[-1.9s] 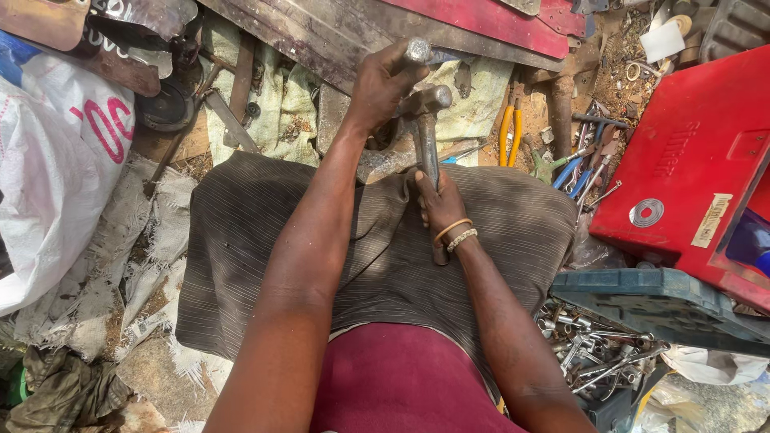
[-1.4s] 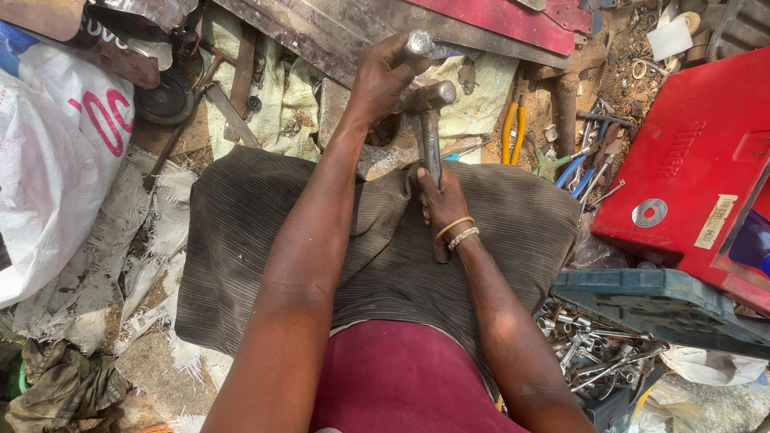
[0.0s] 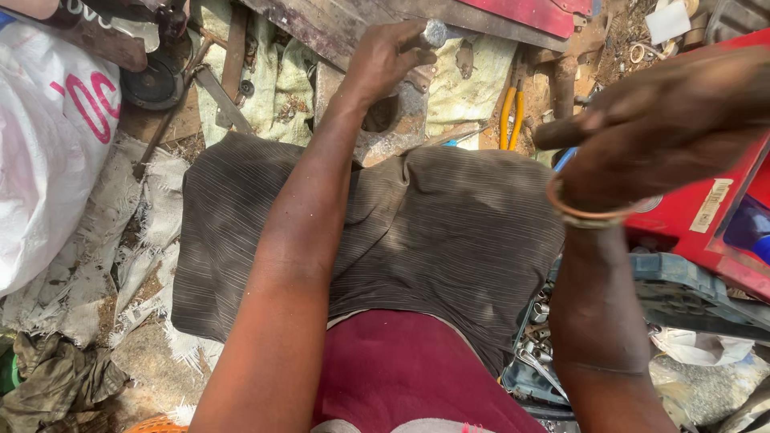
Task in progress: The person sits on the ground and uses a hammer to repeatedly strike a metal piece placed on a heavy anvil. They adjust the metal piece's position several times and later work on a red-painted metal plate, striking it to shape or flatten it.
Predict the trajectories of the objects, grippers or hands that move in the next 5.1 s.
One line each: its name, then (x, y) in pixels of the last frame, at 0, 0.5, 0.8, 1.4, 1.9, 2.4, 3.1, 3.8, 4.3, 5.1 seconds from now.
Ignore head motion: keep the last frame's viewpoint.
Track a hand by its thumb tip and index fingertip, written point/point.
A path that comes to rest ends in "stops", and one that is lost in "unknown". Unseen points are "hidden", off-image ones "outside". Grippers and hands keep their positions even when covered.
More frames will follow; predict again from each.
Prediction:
steel hammer: (674, 106) (641, 129) (536, 53) (601, 34) (561, 44) (489, 87) (458, 139) (455, 139) (658, 157) (473, 95)
pointed steel punch: (427, 41) (422, 41) (413, 38) (406, 24) (407, 36) (380, 14) (362, 24) (402, 49) (442, 70) (409, 46)
worn grey-brown fan blade: (315, 18) (315, 18) (315, 18) (315, 18) (315, 18) (315, 18) (279, 1) (288, 10) stops
small metal blade bracket: hidden hidden hidden hidden hidden hidden (426, 69) (402, 85) stops
left hand: (431, 59)/(431, 40) (423, 57)/(427, 29) (421, 44)/(424, 21) (419, 47)/(410, 41) (408, 56)/(411, 49) (396, 43)/(392, 23) (374, 35)/(377, 20) (412, 62)/(412, 35) (440, 85)/(439, 61) (420, 66)/(417, 46)
right hand: (541, 92)/(535, 106) (585, 94)/(581, 90) (513, 116)/(511, 134) (553, 104)/(546, 112) (532, 105)/(527, 127) (478, 132)/(468, 148) (453, 139)/(452, 159) (449, 141)/(448, 161) (580, 83)/(563, 101) (464, 138)/(470, 153)

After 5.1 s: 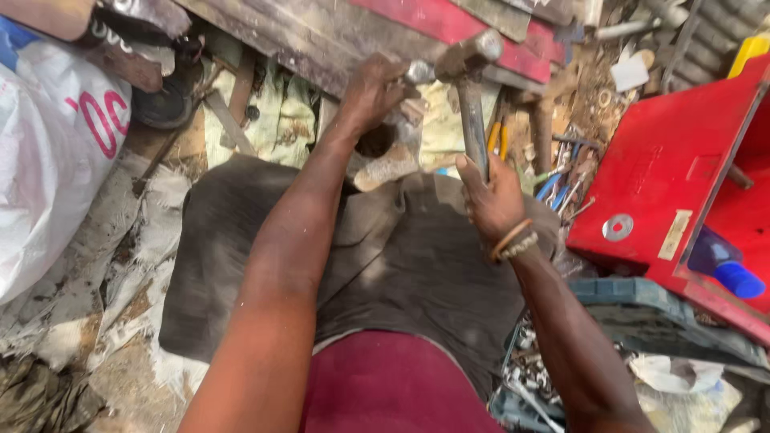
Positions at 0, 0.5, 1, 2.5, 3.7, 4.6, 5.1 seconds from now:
steel hammer: (473, 118) (453, 98) (446, 122) (458, 163) (465, 162) (465, 160) (667, 126)
pointed steel punch: (411, 76) (407, 71) (410, 85) (348, 41) (370, 34) (421, 56) (426, 71)
worn grey-brown fan blade: (295, 34) (295, 34) (295, 34) (305, 31) (319, 29) (373, 46) (373, 46)
small metal blade bracket: (410, 108) (410, 108) (410, 108) (425, 92) (429, 99) (421, 113) (421, 113)
left hand: (422, 94)/(419, 76) (420, 99)/(419, 82) (417, 100)/(417, 86) (361, 41)/(352, 41) (375, 41)/(364, 29) (429, 63)/(426, 54) (428, 83)/(421, 87)
right hand: (464, 155)/(470, 170) (448, 160)/(457, 167) (440, 159)/(454, 174) (440, 174)/(445, 175) (442, 173)/(449, 173) (447, 169)/(451, 171) (612, 147)/(651, 109)

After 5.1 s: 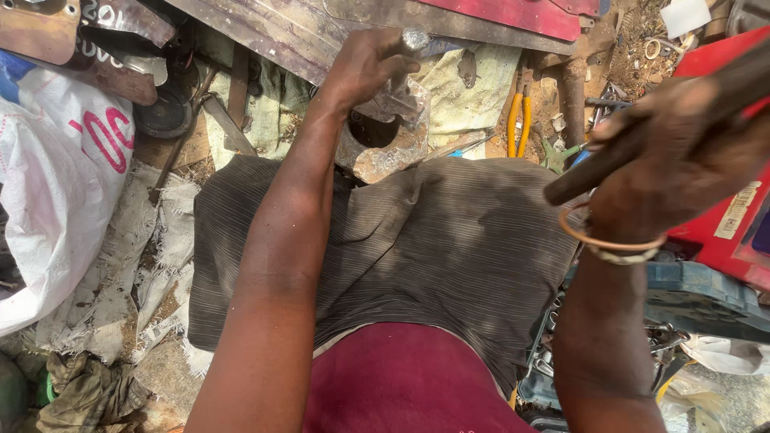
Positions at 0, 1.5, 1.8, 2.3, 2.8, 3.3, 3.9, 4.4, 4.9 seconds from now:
steel hammer: (686, 118) (475, 125) (471, 143) (463, 149) (455, 150) stops
pointed steel punch: (408, 48) (410, 73) (265, 0) (195, 72) (248, 75) stops
worn grey-brown fan blade: (274, 34) (274, 34) (274, 34) (274, 34) (274, 34) (274, 34) (274, 34) (334, 19) (323, 20)
small metal blade bracket: (402, 106) (402, 106) (402, 106) (402, 106) (402, 106) (402, 106) (402, 106) (419, 77) (415, 82)
blue-handled screwdriver: (460, 152) (460, 152) (460, 152) (460, 152) (460, 152) hidden hidden (493, 119) (426, 104)
left hand: (415, 60)/(408, 64) (408, 62)/(410, 44) (286, 10)/(285, 10) (203, 61)/(200, 81) (259, 97)/(254, 91) (379, 297)/(382, 298) (349, 103)/(330, 96) (355, 45)/(334, 57) (363, 52)/(355, 68)
right hand: (620, 137)/(672, 86) (455, 157)/(462, 136) (444, 150)/(450, 151) (442, 168)/(451, 159) (457, 173)/(470, 154) (455, 147)/(457, 144) (470, 140)/(482, 140) (495, 123)/(500, 109) (425, 112)/(429, 102)

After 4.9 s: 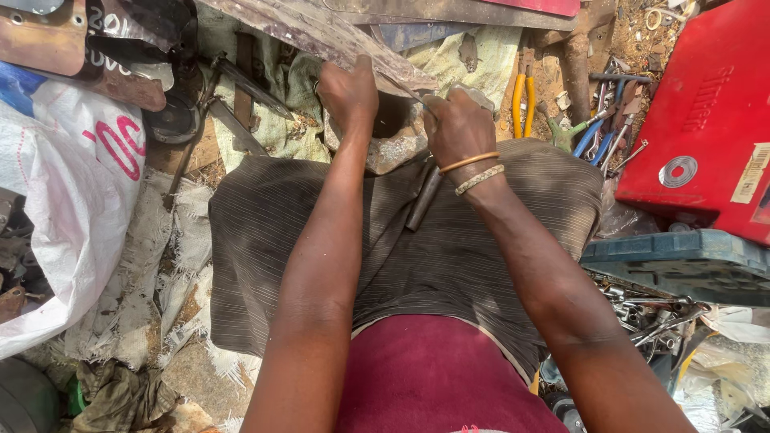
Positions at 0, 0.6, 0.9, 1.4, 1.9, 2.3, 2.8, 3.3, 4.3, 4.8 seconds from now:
steel hammer: (433, 178) (433, 178) (433, 178) (433, 178) (433, 178) (433, 178) (433, 178) (433, 178) (433, 178) (458, 158)
worn grey-brown fan blade: (319, 30) (323, 27) (321, 23) (332, 27) (312, 28) (324, 16) outside (343, 47) (299, 87) (322, 68)
small metal blade bracket: (415, 82) (396, 72) (391, 67) (410, 74) (401, 78) (396, 61) (394, 75) (423, 120) (415, 134) (420, 131)
blue-handled screwdriver: (427, 102) (427, 82) (427, 72) (427, 57) (418, 93) (425, 63) (424, 77) (524, 123) stops
left hand: (361, 58)/(355, 74) (358, 54)/(357, 66) (361, 54)/(360, 71) (364, 61)/(354, 86) (354, 51)/(343, 56) (354, 43)/(328, 41) (356, 51)/(344, 79) (360, 85)/(351, 92) (355, 113)/(322, 111) (361, 98)/(338, 102)
right hand: (427, 110)/(430, 101) (398, 97)/(406, 98) (401, 81)/(415, 84) (430, 58)/(440, 47) (405, 104)/(415, 106) (417, 67)/(421, 56) (421, 66)/(434, 62) (441, 148)/(447, 108) (425, 154)/(433, 119) (435, 161)/(461, 147)

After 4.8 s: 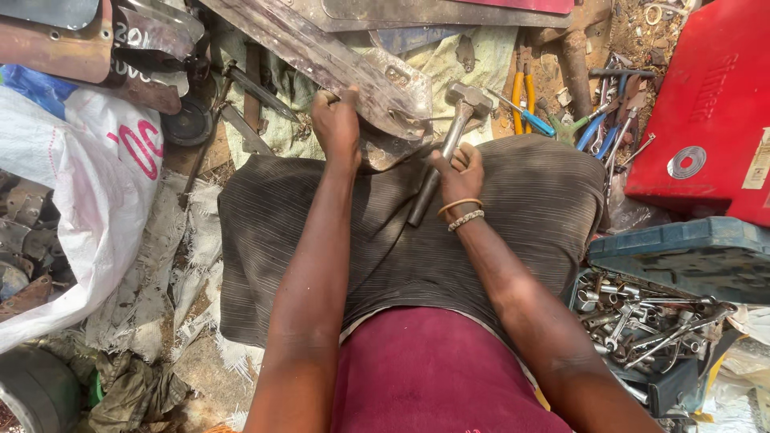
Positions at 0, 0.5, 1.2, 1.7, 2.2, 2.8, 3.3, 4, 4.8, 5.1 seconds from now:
steel hammer: (449, 143) (472, 133) (532, 102) (541, 64) (446, 136) (445, 166) stops
worn grey-brown fan blade: (313, 51) (316, 30) (321, 33) (302, 41) (276, 46) (267, 50) (282, 54) (266, 120) hidden hidden
small metal blade bracket: (411, 118) (418, 92) (421, 97) hidden hidden hidden (658, 23) hidden hidden hidden
left hand: (356, 90)/(335, 96) (342, 55)/(303, 49) (342, 45)/(299, 37) (331, 58)/(289, 52) (303, 88)/(281, 72) (290, 87)/(276, 80) (300, 81)/(285, 75) (269, 139)/(272, 119) (198, 237)/(215, 208) (387, 289)/(396, 280)
right hand: (429, 151)/(455, 137) (458, 148)/(465, 141) (459, 167)/(501, 131) (490, 129)/(525, 96) (439, 147)/(458, 128) outside (663, 26)/(676, 24) (342, 145)/(353, 121) (102, 66)/(98, 38) (326, 201)/(318, 194)

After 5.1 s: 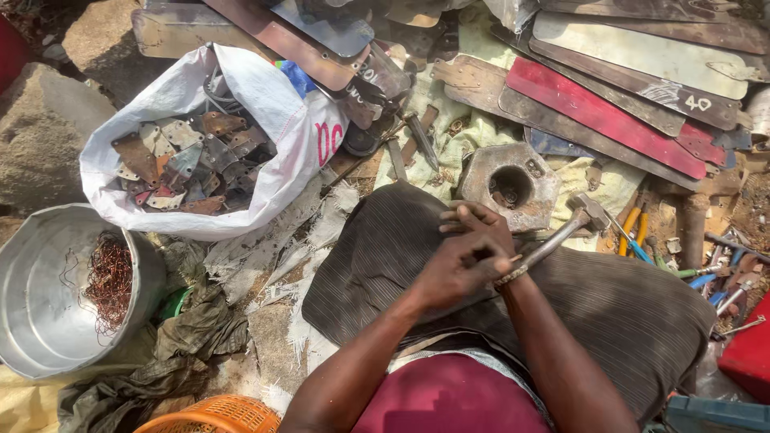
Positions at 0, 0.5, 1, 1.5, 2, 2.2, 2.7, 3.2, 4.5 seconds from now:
steel hammer: (556, 241) (556, 241) (556, 241) (556, 241) (556, 241) (556, 241) (556, 241) (518, 210) (525, 179)
pointed steel punch: (422, 141) (422, 141) (422, 141) (422, 141) (422, 141) (422, 141) (422, 141) (379, 108) (395, 110)
red fan blade: (608, 118) (608, 118) (608, 118) (550, 78) (537, 82) (549, 79) (534, 128) (470, 110) (469, 102)
left hand: (505, 273)/(505, 274) outside outside (360, 187)/(388, 209) (374, 183)/(395, 201) (375, 185)/(395, 201) (425, 189)/(425, 200) (415, 121)/(411, 129) (451, 111)/(433, 105)
right hand: (450, 199)/(438, 195) (379, 198)/(362, 195) (421, 153)/(404, 151) (660, 108)/(678, 101) (619, 125)/(659, 99) (608, 137)/(637, 117) (603, 222)/(604, 219) (521, 191)/(534, 190) (517, 195)/(523, 202)

